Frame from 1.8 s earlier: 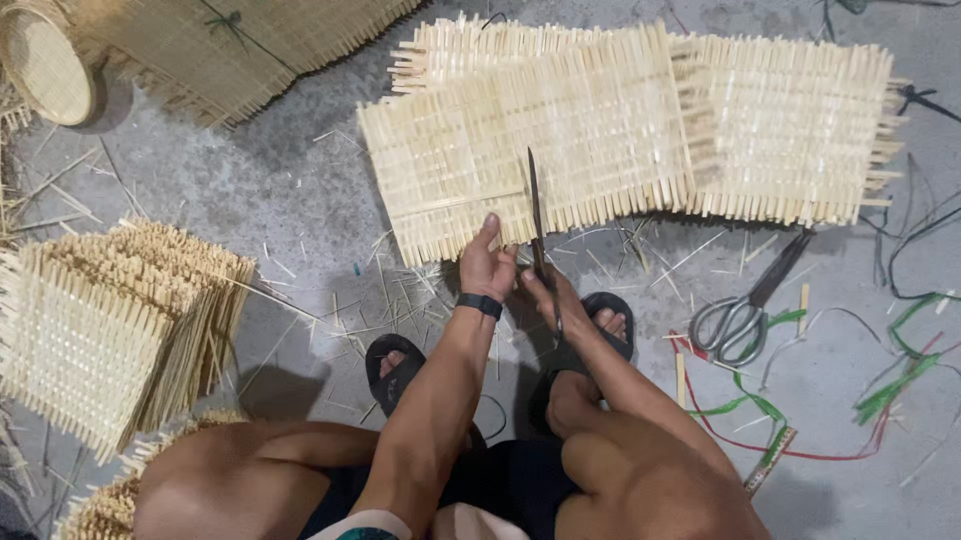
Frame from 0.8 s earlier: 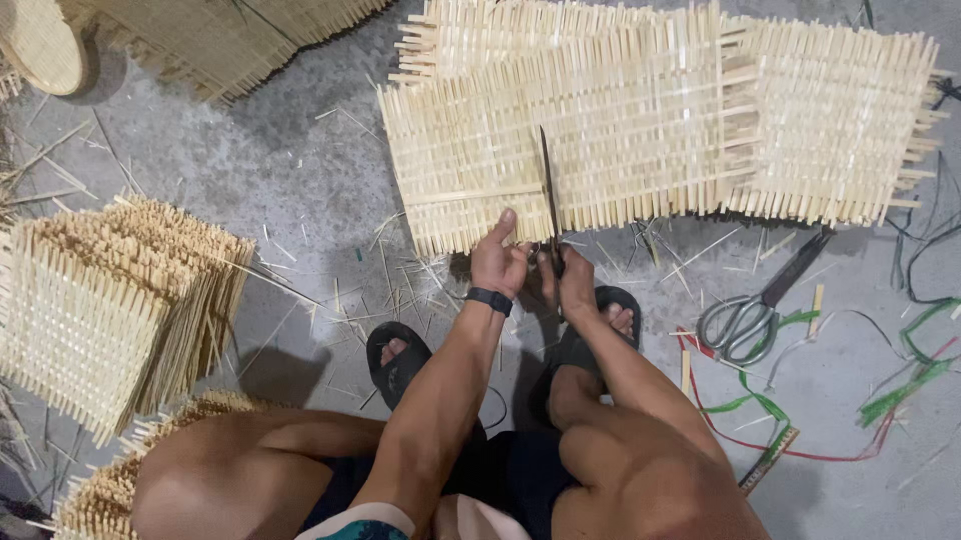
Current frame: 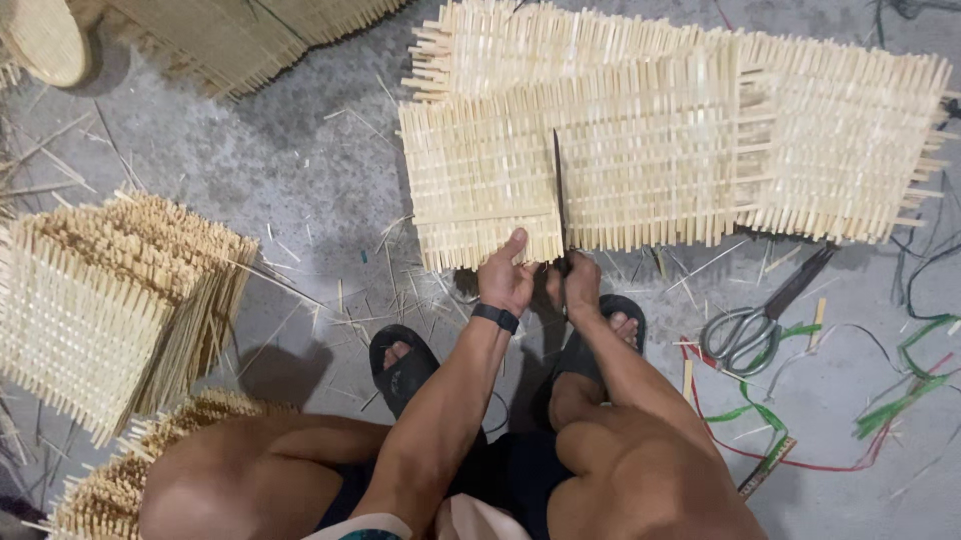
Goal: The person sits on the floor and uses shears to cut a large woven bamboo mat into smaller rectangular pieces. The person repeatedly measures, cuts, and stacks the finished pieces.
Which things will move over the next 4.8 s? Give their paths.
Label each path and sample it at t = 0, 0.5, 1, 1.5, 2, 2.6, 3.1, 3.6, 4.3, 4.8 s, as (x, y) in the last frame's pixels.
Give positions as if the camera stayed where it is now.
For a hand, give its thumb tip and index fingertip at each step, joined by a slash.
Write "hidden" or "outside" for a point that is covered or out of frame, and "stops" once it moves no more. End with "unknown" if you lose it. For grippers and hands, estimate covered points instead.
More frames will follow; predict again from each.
black-handled shears: (563, 225) (563, 219) (564, 215) (586, 252) (578, 236) (575, 220) (580, 202) (582, 186) (574, 239) (525, 301)
thin bamboo measuring strip: (480, 218) (479, 220) (480, 222) (477, 222) (484, 252) (489, 249) (488, 248) (489, 242) (459, 228) (498, 221)
square woven bamboo piece: hidden hidden hidden (485, 193) (494, 222) (498, 224) (504, 228) (506, 227) (476, 199) (525, 192)
short woven bamboo mat: (578, 153) (582, 152) (593, 157) (623, 182) (658, 193) (661, 190) (674, 190) (674, 187) (678, 198) (678, 198)
left hand: (519, 234)/(519, 228) (517, 240)/(513, 230) (520, 240)/(520, 234) (519, 246)/(514, 237) (528, 278)/(525, 266) (528, 281)/(528, 271) (532, 285)/(534, 275) (533, 286)/(534, 275) (509, 273)/(512, 265) (542, 277)/(542, 263)
right hand: (557, 263)/(559, 267) (561, 262)/(563, 265) (559, 253)/(559, 257) (581, 277)/(572, 296) (567, 264)/(563, 250) (557, 262)/(559, 255) (565, 244)/(567, 237) (581, 224)/(559, 220) (560, 289)/(579, 273) (622, 268)/(583, 246)

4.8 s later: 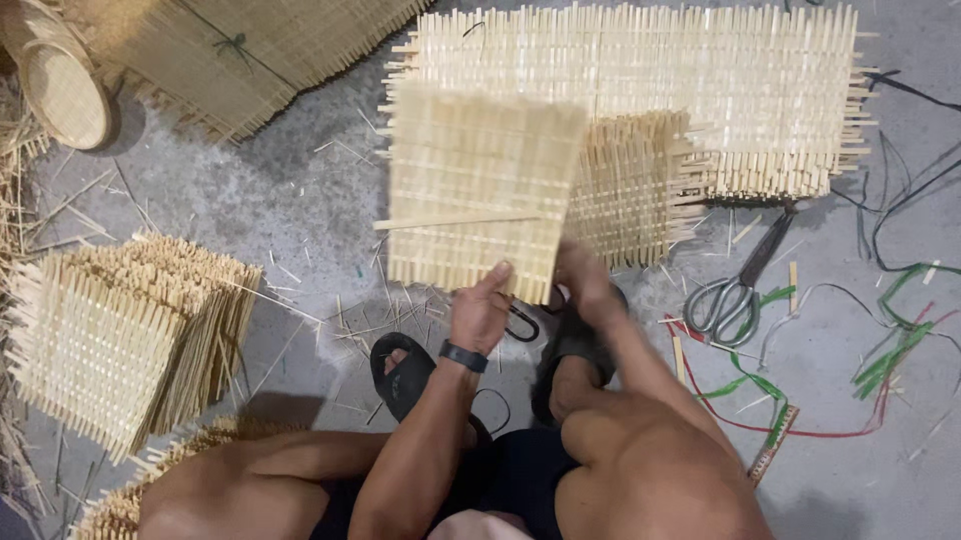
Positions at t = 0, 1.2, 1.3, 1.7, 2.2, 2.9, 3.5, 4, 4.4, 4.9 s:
thin bamboo measuring strip: (456, 220) (575, 219) (584, 228) (564, 272) (547, 296) (596, 251) (632, 216) (621, 223) (621, 270) (640, 271)
square woven bamboo piece: (478, 192) (589, 193) (590, 192) (574, 191) (522, 202) (509, 224) (54, 327) (129, 366) (92, 369) (84, 389)
short woven bamboo mat: (634, 187) (674, 174) (675, 172) (673, 176) (619, 171) (608, 217) hidden hidden hidden hidden
left hand: (502, 267)/(504, 257) (543, 219)/(537, 210) (543, 217)/(542, 207) (514, 217)/(516, 204) (468, 225)/(466, 204) (450, 214)/(439, 198) (86, 394)/(125, 384) (141, 394)/(179, 383) (123, 382)/(166, 356) (341, 260)/(335, 239)
right hand: (571, 247)/(538, 236) (588, 243)/(596, 212) (591, 239)/(591, 229) (576, 277)/(578, 265) (581, 296)/(587, 276) (633, 198)/(612, 202) (610, 222)/(606, 230) (604, 239)/(601, 240) (609, 261)/(604, 264) (627, 259)/(618, 270)

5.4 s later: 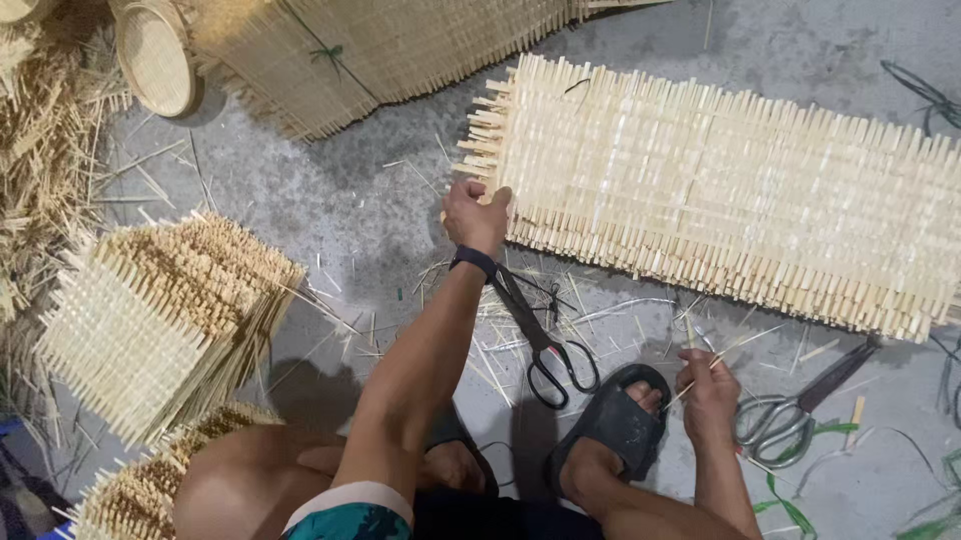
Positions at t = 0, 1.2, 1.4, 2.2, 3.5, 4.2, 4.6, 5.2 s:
thin bamboo measuring strip: (703, 372) (718, 299) (717, 300) hidden hidden (751, 318) hidden hidden
long woven bamboo mat: (721, 192) (719, 191) (721, 190) (717, 189) (717, 187) (718, 136) (752, 160) (706, 184)
left hand: (506, 194)/(480, 191) (494, 201)/(472, 192) (499, 202)/(472, 193) (499, 205)/(463, 197) (503, 208)/(477, 200) (576, 203)/(566, 181) (534, 201)/(525, 192) (515, 198)/(480, 192)
right hand: (696, 352)/(683, 355) (748, 262)/(752, 259) (743, 260)/(748, 264) (731, 261)/(747, 264) (740, 263)/(752, 264) (804, 289)/(751, 292) (869, 284)/(854, 255) (757, 243)/(740, 240)

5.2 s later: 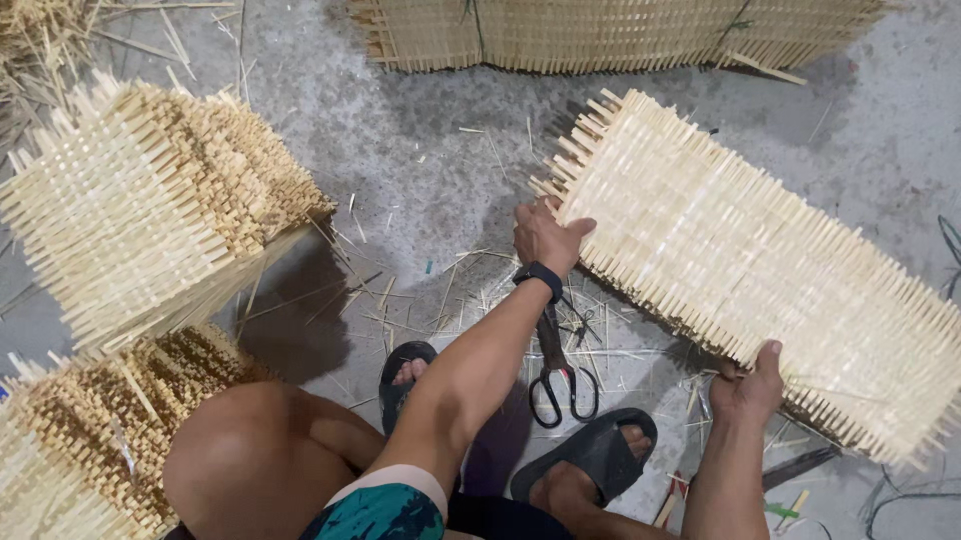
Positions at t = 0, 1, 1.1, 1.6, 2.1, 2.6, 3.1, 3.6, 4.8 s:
thin bamboo measuring strip: hidden (833, 535) (815, 507) (727, 371) (641, 238) (708, 221) (794, 199) (837, 163) (583, 220)
long woven bamboo mat: (748, 273) (775, 291) (765, 295) (779, 330) (774, 297) (773, 269) (784, 283) (787, 282) (744, 263)
left hand: (592, 225)/(554, 204) (600, 220)/(566, 198) (603, 228)/(575, 205) (614, 218)/(609, 184) (562, 201)/(544, 164) (599, 210)/(602, 179) (710, 248)/(714, 185) (695, 248)/(656, 160) (605, 236)/(607, 233)
right hand: (779, 344)/(762, 335) (760, 522)/(755, 519) outside outside (590, 298)/(633, 272) (623, 226)/(621, 215) (724, 241)/(726, 218) (746, 196)/(735, 234) (623, 244)/(624, 234)

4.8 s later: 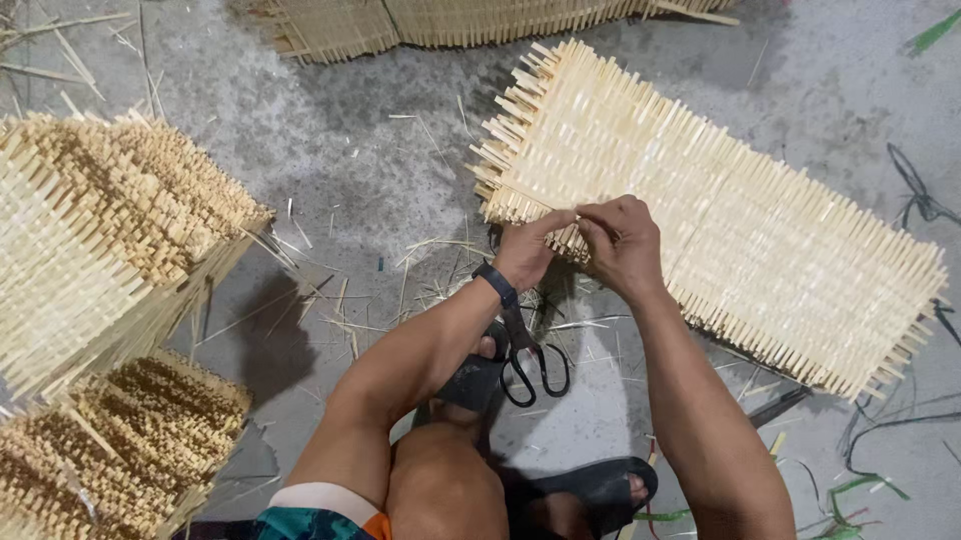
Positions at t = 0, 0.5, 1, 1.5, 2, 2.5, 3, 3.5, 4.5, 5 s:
black-handled shears: (521, 339) (521, 339) (547, 378) (579, 305) (586, 291) (596, 288) (594, 277) (605, 248) (624, 215) (653, 215)
thin bamboo measuring strip: (538, 202) (548, 204) (556, 205) (556, 215) (548, 216) (549, 218) (549, 220) (551, 223) (561, 231) (444, 183)
long woven bamboo mat: (709, 222) (699, 221) (671, 201) (659, 200) (663, 219) (663, 223) (663, 223) (672, 225) (695, 238) (734, 263)
left hand: (568, 213)/(571, 208) (562, 208)/(552, 200) (561, 200)/(558, 193) (554, 206)/(545, 199) (553, 214)/(543, 208) (572, 228)/(563, 222) (572, 229)/(564, 227) (578, 234)/(570, 232) (589, 244)/(585, 235) (584, 246)/(584, 239)
right hand: (582, 221)/(581, 211) (543, 336)/(558, 330) (541, 413)/(557, 412) (574, 325)/(543, 329) (573, 313)/(557, 337) (585, 303)/(568, 323) (580, 298)/(566, 318) (581, 283)/(577, 284) (596, 258)/(590, 256) (623, 244)/(608, 250)

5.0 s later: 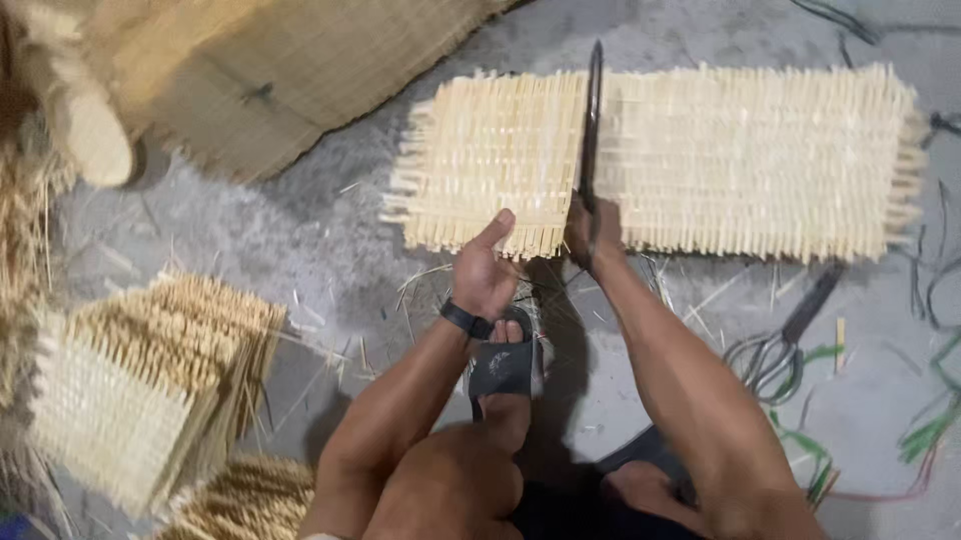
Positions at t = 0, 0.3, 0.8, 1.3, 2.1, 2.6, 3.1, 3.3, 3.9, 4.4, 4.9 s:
black-handled shears: (589, 158) (583, 305) (600, 346) (584, 335) (596, 337) (596, 337) (596, 337) (596, 337) (593, 327) (612, 351) (598, 361)
thin bamboo measuring strip: (362, 222) (282, 227) (259, 270) (250, 258) (725, 165) (889, 197) (475, 234) (474, 234) (494, 225) (495, 214) (495, 211)
long woven bamboo mat: (758, 162) (758, 162) (758, 162) (758, 162) (724, 160) (692, 122) (596, 182) (600, 178) (569, 183) (551, 181) (553, 175)
square woven bamboo piece with long fringe: (493, 165) (314, 160) (306, 244) stops
left hand: (505, 217)/(514, 210) (328, 237)/(326, 223) (291, 295)/(269, 296) (269, 265)/(272, 265) (592, 196)/(565, 176) (480, 181)/(469, 124) (452, 242)/(441, 210) (454, 243)/(445, 210) (451, 231)/(444, 210) (444, 220)/(439, 198) (445, 219)/(441, 192)
right hand: (568, 197)/(562, 209) (597, 335)/(610, 315) (609, 372)/(631, 345) (587, 352)/(602, 321) (744, 233)/(744, 228) (849, 246)/(837, 257) (531, 226)/(529, 219) (525, 226)/(525, 220) (618, 353)/(632, 335) (638, 398)/(645, 384) (588, 382)/(584, 371)

